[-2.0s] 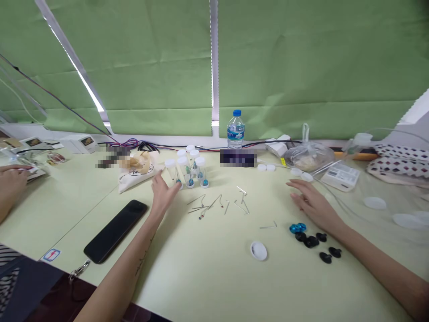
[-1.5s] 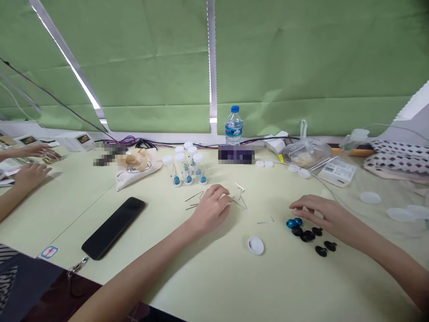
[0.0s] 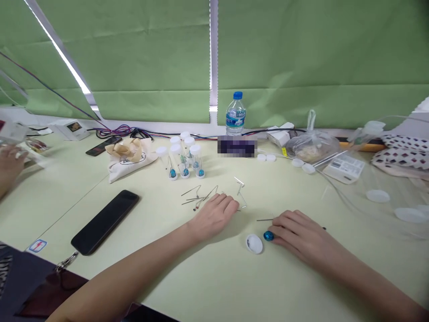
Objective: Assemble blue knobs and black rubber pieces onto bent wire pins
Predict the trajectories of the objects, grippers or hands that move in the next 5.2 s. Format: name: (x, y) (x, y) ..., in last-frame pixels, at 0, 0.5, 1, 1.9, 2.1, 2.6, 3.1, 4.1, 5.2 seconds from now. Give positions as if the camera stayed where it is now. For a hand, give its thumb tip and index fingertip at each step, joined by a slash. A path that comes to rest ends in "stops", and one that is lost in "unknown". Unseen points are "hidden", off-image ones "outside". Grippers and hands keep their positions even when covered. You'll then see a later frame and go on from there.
blue metal knob: (268, 236) (258, 235) (252, 237) (247, 233) (246, 233) (240, 223) (238, 219) stops
left hand: (198, 209)/(200, 215) (199, 206)/(201, 216) (216, 227)/(217, 234) (212, 227)/(225, 234) (211, 233)/(225, 239) (213, 231)/(215, 225) (210, 224)/(210, 221) (177, 188)/(185, 188) (170, 195)/(175, 196)
right hand: (240, 237)/(235, 234) (239, 237)/(228, 238) (234, 244)/(231, 233) (248, 238)/(249, 249) (247, 241)/(249, 253) (239, 243)/(237, 249) (245, 243)/(228, 235) (257, 238)/(241, 234) (248, 244)/(234, 243)

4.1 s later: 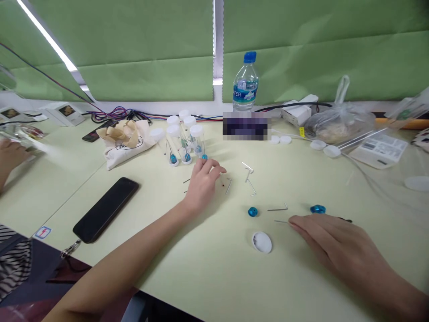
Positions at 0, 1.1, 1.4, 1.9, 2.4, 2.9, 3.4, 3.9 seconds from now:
small hex key: (282, 222) (275, 231) (274, 232) (274, 231) (273, 232) (276, 229) (279, 233) (281, 238)
bent wire pin with red bead: (223, 178) (223, 180) (228, 184) (240, 194) (249, 199) (250, 203) (255, 207) (252, 214)
left hand: (181, 175)/(191, 175) (174, 182)/(179, 183) (169, 186)/(176, 188) (211, 193)/(208, 193) (219, 203)/(217, 205) (219, 205)/(220, 209) (219, 207)/(223, 211) (216, 211)/(223, 205)
right hand: (276, 232)/(256, 227) (265, 238)/(246, 236) (263, 237)/(248, 235) (260, 238)/(247, 236) (259, 239)/(247, 236) (263, 236)/(249, 233) (266, 238)/(257, 239) (261, 235)/(259, 240)

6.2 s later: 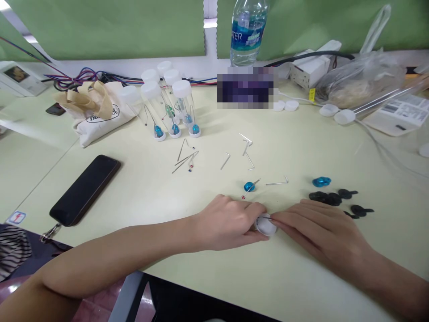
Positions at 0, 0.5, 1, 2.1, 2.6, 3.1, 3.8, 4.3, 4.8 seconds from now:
blue metal knob: (249, 187) (249, 187) (249, 187) (249, 187) (249, 187) (252, 190) (260, 206) stops
small hex key: (267, 216) (267, 217) (266, 218) (282, 208) (286, 205) (286, 197) (280, 208) stops
bent wire pin with red bead: (252, 187) (252, 187) (252, 187) (252, 187) (249, 189) (254, 168) (265, 173) stops
left hand: (235, 238)/(224, 218) (235, 238)/(224, 218) (239, 242)/(223, 217) (218, 271)/(223, 222) (216, 196)/(221, 182) (223, 195)/(226, 193) (233, 205)/(234, 201) (235, 205)/(233, 201) (235, 208)/(230, 203)

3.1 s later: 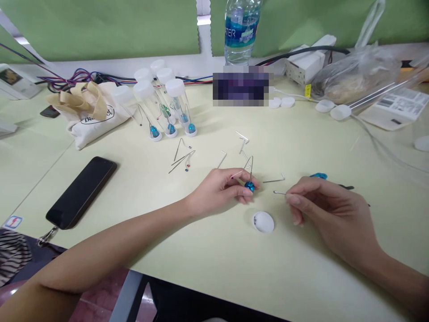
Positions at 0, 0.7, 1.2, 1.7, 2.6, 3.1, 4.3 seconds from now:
blue metal knob: (249, 187) (257, 202) (257, 202) (256, 203) (256, 204) (253, 204) (252, 198)
small hex key: (282, 193) (276, 204) (274, 204) (273, 205) (270, 207) (269, 209) (270, 205)
bent wire pin with red bead: (249, 165) (260, 169) (261, 169) (261, 170) (253, 198) (251, 207) (272, 189)
left hand: (219, 193)/(222, 191) (229, 203)/(229, 199) (230, 203)/(229, 198) (230, 205)/(226, 201) (229, 211)/(227, 207) (229, 214)/(231, 212) (231, 210)/(228, 206)
right hand: (252, 198)/(254, 201) (254, 206)/(251, 212) (255, 207)/(251, 214) (255, 208)/(248, 215) (243, 215)/(248, 228) (243, 210)/(253, 229) (243, 207)/(250, 230)

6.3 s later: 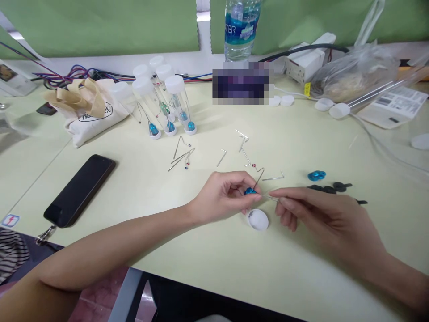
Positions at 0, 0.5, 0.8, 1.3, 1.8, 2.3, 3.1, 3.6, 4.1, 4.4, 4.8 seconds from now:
bent wire pin with red bead: (260, 174) (258, 171) (260, 178) (259, 174) (257, 172) (251, 165) (259, 177) (254, 170) (259, 172) (265, 175) (267, 175)
right hand: (253, 202)/(236, 199) (262, 206)/(245, 204) (244, 202)/(239, 208) (258, 202)/(241, 197) (258, 205)/(242, 201) (248, 210)/(241, 197) (249, 205)/(235, 203) (254, 207)/(241, 197) (254, 205)/(242, 198) (252, 205)/(236, 203) (250, 204)/(237, 204)

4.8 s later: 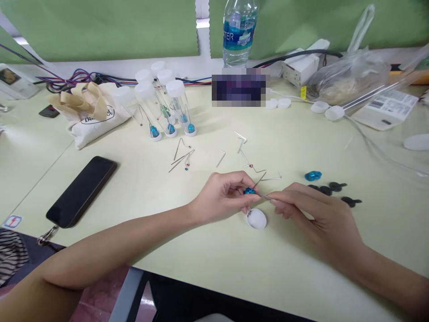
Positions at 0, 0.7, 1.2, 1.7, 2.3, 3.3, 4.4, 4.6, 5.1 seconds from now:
blue metal knob: (249, 191) (246, 173) (248, 173) (258, 181) (247, 170) (260, 195) (261, 200) (261, 200) (264, 204)
bent wire pin with red bead: (262, 174) (241, 145) (256, 147) (264, 156) hidden hidden hidden hidden hidden
black rubber piece with stem: (336, 186) (336, 186) hidden hidden (348, 185) (287, 200) (280, 202) stops
left hand: (228, 201)/(221, 198) (211, 174)/(214, 168) (207, 169)/(214, 162) (215, 186)/(229, 174) (205, 176)/(220, 171) (221, 198)/(221, 198) (224, 206)/(223, 203) (224, 206)/(227, 198) (224, 211)/(233, 206)
right hand: (247, 203)/(234, 204) (252, 197)/(236, 196) (269, 180)/(263, 173) (284, 164)/(275, 169) (303, 181)/(315, 185) (241, 201)/(227, 196) (244, 205)/(234, 199) (243, 207)/(234, 202) (246, 209)/(236, 203)

